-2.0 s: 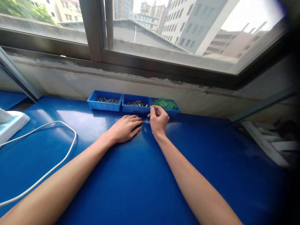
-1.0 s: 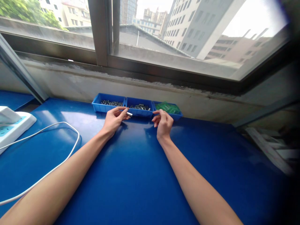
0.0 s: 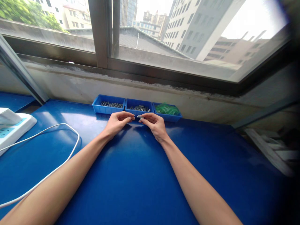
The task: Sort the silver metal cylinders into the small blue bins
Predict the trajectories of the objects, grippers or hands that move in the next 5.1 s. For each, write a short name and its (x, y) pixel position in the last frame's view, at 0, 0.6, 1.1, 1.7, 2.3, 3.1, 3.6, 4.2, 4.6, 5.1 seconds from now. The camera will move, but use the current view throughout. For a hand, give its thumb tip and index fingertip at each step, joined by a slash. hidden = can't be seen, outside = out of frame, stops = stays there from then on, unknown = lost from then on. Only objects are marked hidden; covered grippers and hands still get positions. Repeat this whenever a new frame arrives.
single silver metal cylinder: (140, 117) (147, 106) hidden hidden hidden hidden hidden hidden hidden hidden
left hand: (134, 118)/(134, 116) (134, 119)/(136, 117) (130, 116)/(133, 113) (130, 119)/(134, 115) (129, 123)/(124, 125) (131, 117)/(131, 111) (129, 119)/(127, 117) (129, 121)/(127, 120) (126, 116)/(126, 106) (106, 113)/(111, 110)
right hand: (142, 119)/(142, 116) (147, 106)/(148, 105) (142, 108)/(145, 112) (131, 105)/(136, 112) (141, 123)/(146, 132) (147, 123)/(148, 111) (148, 122)/(150, 122) (149, 123)/(150, 123) (151, 121)/(151, 111) (128, 129)/(124, 119)

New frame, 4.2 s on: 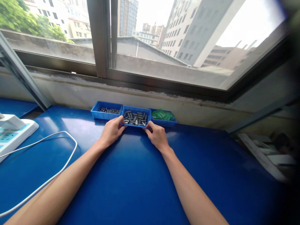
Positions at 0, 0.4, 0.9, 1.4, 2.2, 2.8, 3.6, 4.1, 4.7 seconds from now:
bunch of small metal pieces: (110, 111) (110, 111) (110, 113) (108, 119) (115, 115) (113, 113) (109, 112) stops
left hand: (125, 126)/(124, 125) (123, 121)/(123, 112) (104, 118)/(109, 116) (103, 123)/(107, 125) (110, 120)/(113, 113) (123, 121)/(124, 112) (135, 131)/(141, 122) (134, 131)/(139, 124) (134, 131)/(139, 125)
right hand: (145, 128)/(146, 128) (147, 126)/(147, 117) (125, 134)/(121, 124) (116, 128)/(112, 125) (130, 121)/(128, 117) (144, 129)/(145, 117) (158, 125)/(155, 121) (157, 125)/(152, 125) (155, 124)/(154, 117)

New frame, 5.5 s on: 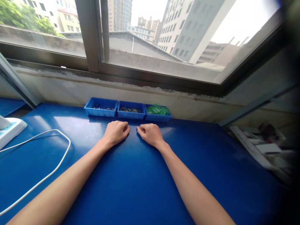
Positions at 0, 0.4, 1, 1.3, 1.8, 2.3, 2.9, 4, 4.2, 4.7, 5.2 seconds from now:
bunch of silver metal cylinders: (131, 110) (131, 110) (131, 110) (131, 110) (131, 110) (131, 110) (131, 110) (133, 113) (132, 113) (130, 118) (130, 118)
left hand: (129, 126)/(125, 132) (129, 126)/(125, 132) (129, 126)/(125, 132) (129, 126)/(125, 132) (129, 126)/(125, 131) (126, 121)/(129, 110) (125, 119)/(127, 114) (125, 123)/(128, 121) (126, 124)/(126, 123) (138, 133)/(137, 130) (138, 132)/(136, 130)
right hand: (139, 128)/(144, 134) (139, 127)/(144, 134) (139, 127)/(144, 134) (139, 127)/(145, 134) (139, 127)/(144, 134) (139, 127)/(144, 134) (141, 122)/(145, 129) (144, 119)/(146, 121) (143, 120)/(147, 125) (141, 123)/(144, 127) (141, 123)/(145, 121)

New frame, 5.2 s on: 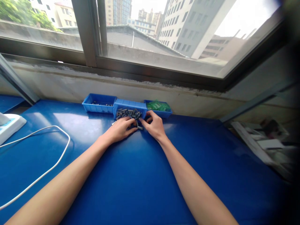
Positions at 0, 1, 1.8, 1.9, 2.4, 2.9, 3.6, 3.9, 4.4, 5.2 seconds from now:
small blue plastic bin: (130, 111) (129, 110) (129, 110) (129, 110) (130, 108) (130, 105) stops
bunch of silver metal cylinders: (129, 115) (128, 116) (130, 122) (130, 122) (133, 125) (135, 124) (134, 124) (135, 124) (134, 124) (130, 123)
left hand: (137, 128)/(136, 126) (139, 128)/(133, 128) (138, 128)/(134, 127) (138, 129)/(134, 127) (139, 129)/(137, 121) (138, 125)/(137, 121) (127, 120)/(128, 118) (128, 121)/(128, 118) (128, 121)/(129, 113) (127, 114)/(130, 115)
right hand: (140, 119)/(144, 117) (143, 112)/(137, 102) (144, 116)/(138, 103) (145, 117)/(139, 104) (144, 115)/(139, 104) (141, 101)/(136, 97) (137, 113)/(133, 110) (147, 112)/(143, 109) (144, 117)/(142, 112) (130, 124)/(130, 117)

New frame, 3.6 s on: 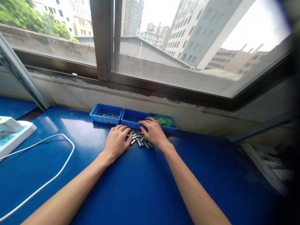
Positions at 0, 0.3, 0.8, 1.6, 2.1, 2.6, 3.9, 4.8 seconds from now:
small blue plastic bin: (107, 114) (107, 114) (107, 114) (107, 114) (106, 115) (102, 108) (129, 121) (133, 122)
bunch of silver metal cylinders: (138, 138) (139, 139) (139, 139) (134, 138) (126, 148) stops
bunch of small metal pieces: (109, 116) (109, 116) (109, 116) (109, 116) (108, 115) (102, 108) hidden hidden
left hand: (132, 134)/(132, 131) (132, 134)/(133, 130) (132, 135)/(133, 126) (131, 128)/(134, 128) (110, 120)/(113, 124) (99, 110)/(106, 118) (140, 140)/(132, 123) (139, 140)/(132, 120)
right hand: (141, 126)/(138, 123) (152, 127)/(148, 123) (149, 131)/(146, 126) (134, 138)/(134, 131) (121, 123)/(118, 119) (108, 114)/(107, 115) (140, 131)/(139, 123) (137, 131)/(135, 125)

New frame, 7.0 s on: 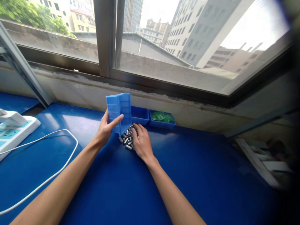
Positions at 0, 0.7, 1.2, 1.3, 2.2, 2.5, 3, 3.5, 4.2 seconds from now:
small blue plastic bin: (119, 112) (103, 109) (106, 110) (107, 110) stops
small blue plastic bin: (162, 119) (162, 119) (162, 119) (162, 119) (161, 120) (161, 119) (172, 127) (161, 120) (163, 116)
bunch of green plastic packets: (162, 116) (162, 116) (162, 116) (162, 116) (161, 116) (162, 116) (170, 125) (148, 137) (151, 153)
left hand: (122, 116)/(120, 106) (103, 108)/(103, 104) (100, 112)/(90, 108) (98, 112)/(90, 106) (139, 140)/(143, 129) (142, 145)/(145, 133) (138, 147)/(142, 132) (139, 148)/(135, 117) (136, 144)/(145, 133)
right hand: (134, 130)/(133, 124) (116, 125)/(115, 115) (115, 114)/(115, 115) (116, 115)/(116, 115) (173, 124)/(174, 125) (172, 123)/(174, 126) (186, 122)/(189, 128) (159, 119)/(163, 122) (172, 114)/(177, 120)

